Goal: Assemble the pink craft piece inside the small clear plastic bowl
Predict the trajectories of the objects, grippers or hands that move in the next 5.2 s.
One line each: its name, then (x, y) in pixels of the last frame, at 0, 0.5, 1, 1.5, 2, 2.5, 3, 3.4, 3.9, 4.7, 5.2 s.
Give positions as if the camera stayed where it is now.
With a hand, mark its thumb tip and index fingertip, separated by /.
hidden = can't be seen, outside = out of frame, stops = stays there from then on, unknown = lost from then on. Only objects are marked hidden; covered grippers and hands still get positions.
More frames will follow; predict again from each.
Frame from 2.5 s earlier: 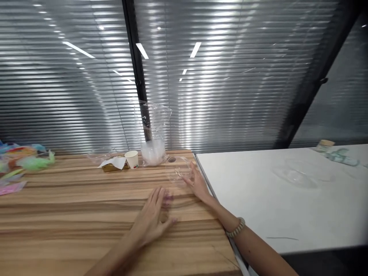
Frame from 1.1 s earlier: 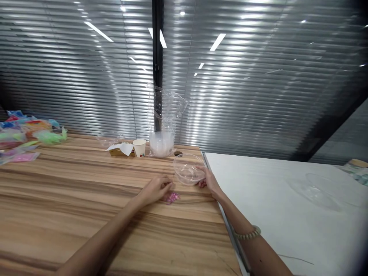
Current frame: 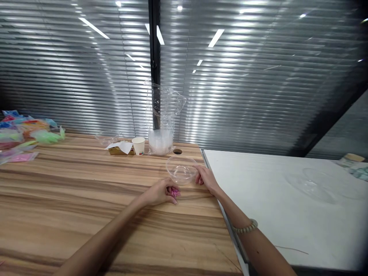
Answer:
left hand: (178, 206)/(180, 193) (175, 208)/(177, 194) (175, 199)/(178, 194) (176, 197)/(177, 196) (175, 195)/(177, 194) (175, 192)/(179, 194) (175, 190)/(179, 192) (179, 192)/(182, 192) (181, 193)/(181, 193) (179, 191)/(180, 191) (178, 190)/(180, 190)
right hand: (195, 165)/(192, 173) (196, 174)/(196, 183) (178, 202)/(177, 197) (177, 196)/(175, 196) (178, 192)/(174, 194) (178, 192)/(174, 193) (179, 191)/(173, 190) (190, 179)/(184, 175) (189, 172)/(183, 167) (191, 170)/(185, 166) (198, 169)/(194, 169)

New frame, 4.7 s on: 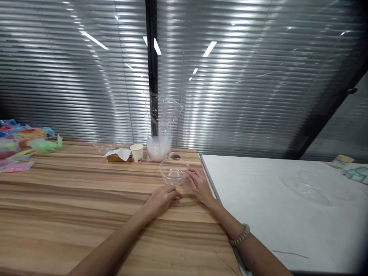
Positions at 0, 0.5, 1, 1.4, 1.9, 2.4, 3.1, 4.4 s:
right hand: (190, 176)/(183, 172) (197, 175)/(193, 174) (194, 186)/(193, 187) (193, 183)/(194, 186) (194, 172)/(191, 173) (190, 176)/(185, 175) (191, 176)/(186, 173) (191, 183)/(191, 185)

